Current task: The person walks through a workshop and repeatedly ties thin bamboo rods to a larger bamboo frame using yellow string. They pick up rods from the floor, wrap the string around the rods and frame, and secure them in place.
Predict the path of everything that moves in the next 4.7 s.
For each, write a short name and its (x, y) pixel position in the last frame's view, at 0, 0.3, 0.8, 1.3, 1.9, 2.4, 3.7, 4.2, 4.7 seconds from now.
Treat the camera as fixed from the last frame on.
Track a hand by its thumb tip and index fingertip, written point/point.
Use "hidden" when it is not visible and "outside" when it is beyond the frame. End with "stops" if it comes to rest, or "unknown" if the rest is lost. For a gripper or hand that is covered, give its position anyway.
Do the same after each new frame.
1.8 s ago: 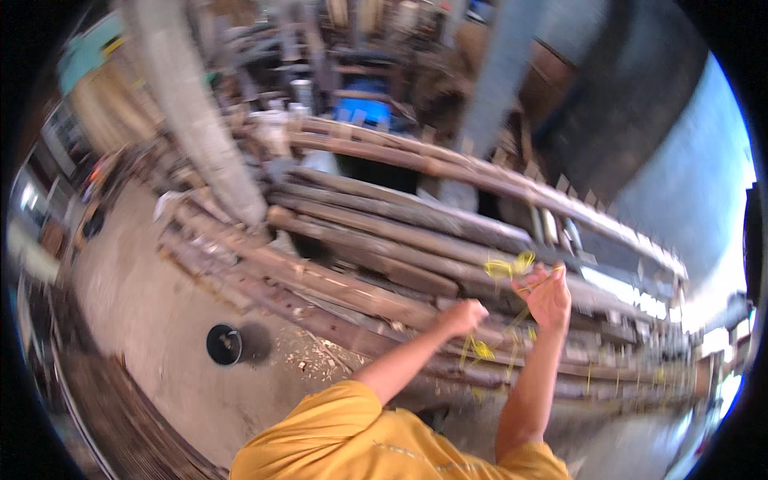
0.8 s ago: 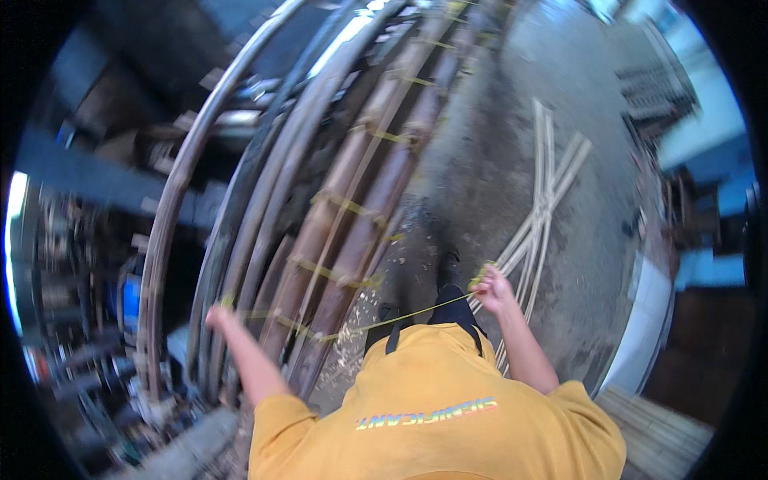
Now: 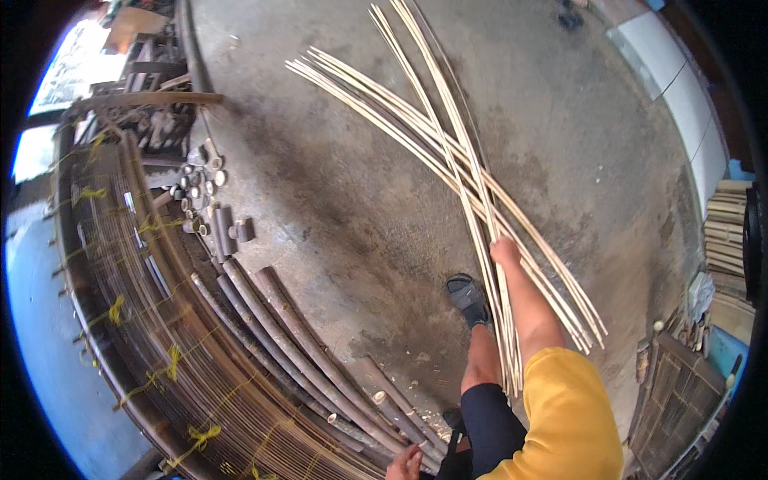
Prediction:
thin bamboo rod: hidden (472, 165) (443, 23) hidden (153, 392) (70, 348) (62, 265) (56, 254) (52, 241)
yellow string: hidden hidden hidden hidden hidden hidden (60, 212) (66, 193) (77, 187)
left hand: (418, 455)/(414, 446) (407, 457)/(399, 449) (410, 458)/(401, 446) outside outside (78, 348)/(83, 348) (71, 187)/(72, 193) (63, 191)/(68, 189) (70, 210)/(75, 216)
right hand: (492, 245)/(496, 246) (496, 241)/(500, 237) (524, 210)/(530, 208) unknown

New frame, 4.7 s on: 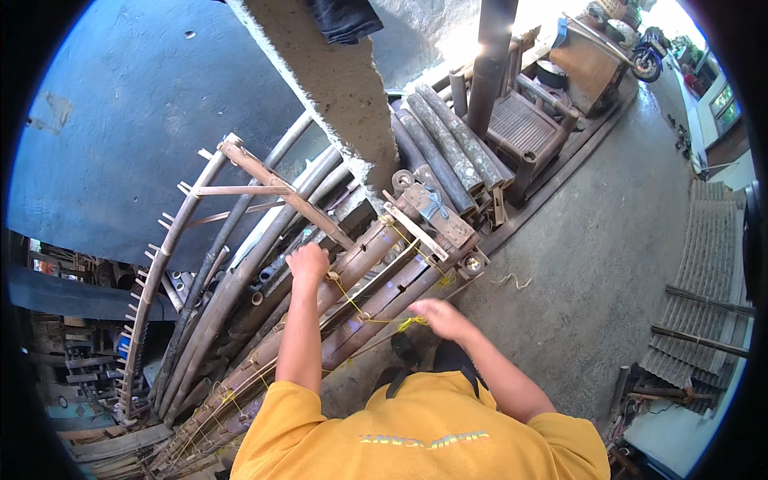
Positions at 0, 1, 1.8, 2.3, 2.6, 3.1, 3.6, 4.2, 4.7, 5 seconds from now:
thin bamboo rod: (291, 354) (311, 337) (256, 380) (248, 388) (250, 387) (230, 403) stops
yellow string: (410, 245) (407, 281) (413, 245) (413, 245) (413, 245) (413, 245) hidden hidden hidden hidden
yellow string: hidden hidden (305, 351) (277, 356) (312, 359) (302, 346) stops
yellow string: hidden hidden hidden (261, 384) (261, 384) (272, 379) (257, 371) (273, 387) (275, 372) (275, 372)
yellow string: hidden hidden hidden hidden hidden hidden hidden (224, 400) (239, 413) (206, 425)
left hand: (329, 251)/(323, 254) (403, 254)/(401, 252) (281, 314)/(275, 306) (304, 340)/(310, 335) (297, 336)/(303, 334) (258, 315)/(259, 308) (272, 368)/(272, 361) (241, 355)/(249, 352) (231, 380)/(232, 377) (247, 398)/(243, 391)
right hand: (415, 317)/(411, 307) (417, 299)/(431, 300) (345, 381)/(340, 382) (264, 320)/(277, 316) (322, 396)/(338, 395) (299, 420)/(296, 416) (228, 354)/(241, 343) (291, 423)/(306, 426) (268, 428)/(265, 428) (213, 420)/(209, 414)

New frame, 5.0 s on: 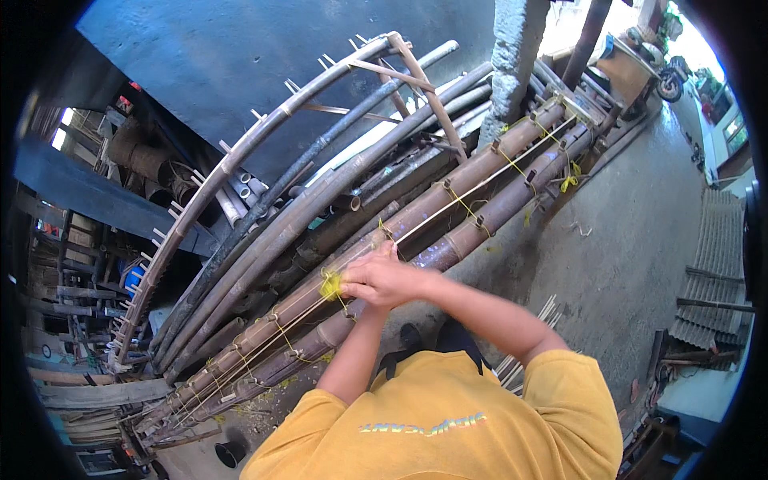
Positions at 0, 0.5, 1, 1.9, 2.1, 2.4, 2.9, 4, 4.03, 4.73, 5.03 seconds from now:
thin bamboo rod: (396, 242) (359, 276) (370, 270) (362, 271) (375, 263) (362, 273) (363, 275) (363, 275) (363, 275) (317, 295) (322, 298)
yellow string: (342, 282) (380, 261) (405, 270) hidden hidden hidden hidden hidden hidden hidden hidden
yellow string: hidden hidden hidden (346, 301) (280, 266) (328, 331) (339, 298) (346, 296) (346, 296) hidden hidden
yellow string: hidden hidden hidden hidden hidden hidden hidden hidden hidden (202, 365) (204, 340)
left hand: (401, 257)/(395, 247) (396, 251)/(394, 247) (393, 246)/(392, 246) (345, 288)/(342, 282) (340, 283)/(340, 278) (335, 287)/(335, 285) (318, 241)/(318, 238) (275, 306)/(281, 304) (270, 293)/(277, 293) (257, 352)/(255, 340) (250, 347)/(254, 341)
right hand: (362, 270)/(353, 263) (376, 231)/(373, 225) (414, 313)/(428, 315) (368, 296)/(358, 298) (294, 260)/(302, 263) (320, 321)/(336, 327) (338, 373)/(337, 362) (295, 377)/(310, 381) (299, 379)/(313, 382) (220, 360)/(222, 361) (214, 338)/(229, 344)

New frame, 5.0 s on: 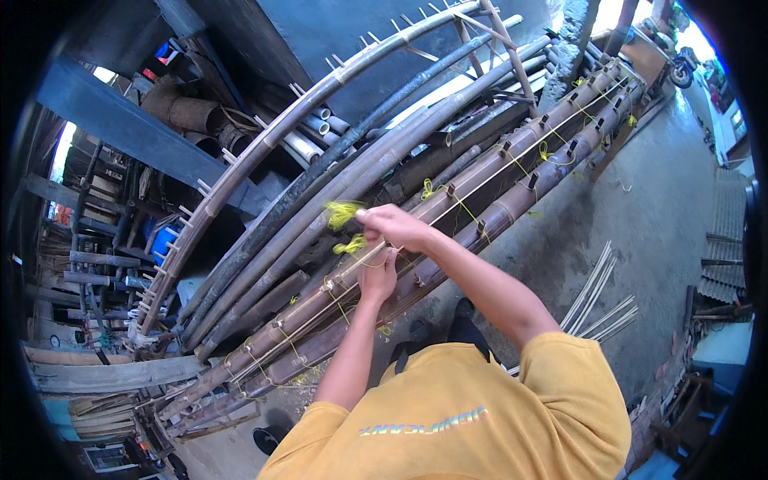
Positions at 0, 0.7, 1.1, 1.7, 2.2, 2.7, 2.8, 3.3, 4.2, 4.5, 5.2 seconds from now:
thin bamboo rod: (446, 212) (429, 225) (409, 240) (412, 242) (391, 260) (385, 263) (393, 266) (380, 268) (349, 295) (342, 298) (320, 319)
yellow string: (350, 230) (392, 252) (404, 262) (404, 262) hidden hidden hidden hidden hidden hidden hidden
yellow string: hidden hidden (290, 285) (342, 329) (336, 321) (336, 321) (336, 321) (336, 321) hidden hidden hidden
yellow string: hidden hidden hidden hidden (297, 343) (259, 368) (260, 358) (290, 343) stops
yellow string: hidden hidden hidden hidden hidden hidden hidden hidden (236, 360) (271, 381) (263, 359)
left hand: (393, 253)/(391, 249) (363, 216)/(357, 216) (341, 304)/(336, 294) (328, 288)/(335, 288) (294, 276)/(295, 271) (299, 329)/(298, 323) (299, 327)/(301, 321) (263, 290)/(272, 289) (268, 356)/(271, 350) (266, 357)/(270, 354) (229, 348)/(231, 341)
right hand: (364, 228)/(376, 242) (368, 358)/(363, 348) (315, 311)/(316, 319) (343, 365)/(360, 365) (361, 353)/(343, 363) (254, 317)/(272, 310) (259, 311)/(277, 311) (303, 388)/(318, 389) (226, 342)/(244, 336) (263, 400)/(280, 403) (259, 404)/(259, 404)

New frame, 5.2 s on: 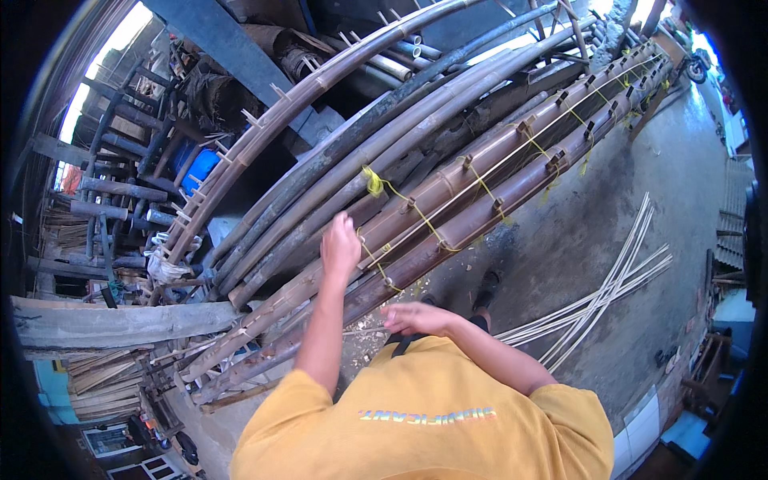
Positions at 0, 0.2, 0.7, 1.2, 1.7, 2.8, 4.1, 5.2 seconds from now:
thin bamboo rod: (510, 156) (499, 157) (498, 160) (498, 159) (553, 124) hidden hidden hidden
thin bamboo rod: hidden hidden hidden hidden hidden (599, 293) (705, 88) (552, 94)
yellow string: (377, 264) (370, 263) (311, 248) (372, 286) (375, 270) hidden hidden hidden
left hand: (356, 221)/(351, 218) (375, 269)/(369, 263) (373, 266)/(377, 265) (374, 266)/(377, 263) (351, 206)/(347, 207) (579, 326)/(581, 320) (699, 136)/(698, 137) (537, 119)/(528, 124)
right hand: (395, 303)/(386, 309) (375, 262)/(370, 271) (245, 204)/(248, 218) (361, 300)/(380, 303) (391, 321)/(403, 325) (591, 313)/(591, 316) (675, 176)/(675, 183) (623, 122)/(613, 126)

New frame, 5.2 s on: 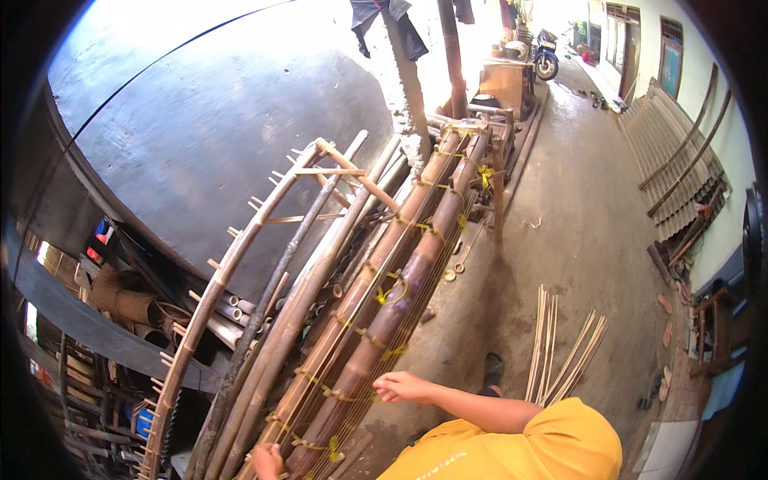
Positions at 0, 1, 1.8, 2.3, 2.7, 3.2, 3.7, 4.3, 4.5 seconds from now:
thin bamboo rod: (336, 342) (423, 215) (432, 204) (431, 204) (425, 205) (452, 164) (452, 166) (447, 175) (447, 175)
yellow string: hidden (469, 161) (467, 136) (468, 120) (468, 120) (475, 76) stops
yellow string: hidden hidden (473, 133) (473, 133) (473, 133) (488, 140) (459, 139) (473, 150) (473, 146)
left hand: (272, 437)/(270, 441) (444, 189)/(437, 189) (461, 174)/(454, 175) (457, 167)/(456, 173) (424, 154)/(426, 159) (475, 149)/(469, 150) (471, 149)/(470, 152) (437, 147)/(434, 152) (429, 146)/(422, 152)
right hand: (382, 380)/(378, 384) (518, 228)/(514, 235) (474, 153)/(471, 158) (472, 152)/(477, 159) (498, 196)/(502, 197) (497, 130)/(492, 133) (446, 126)/(450, 133) (498, 161)/(501, 164) (490, 184)/(483, 183)

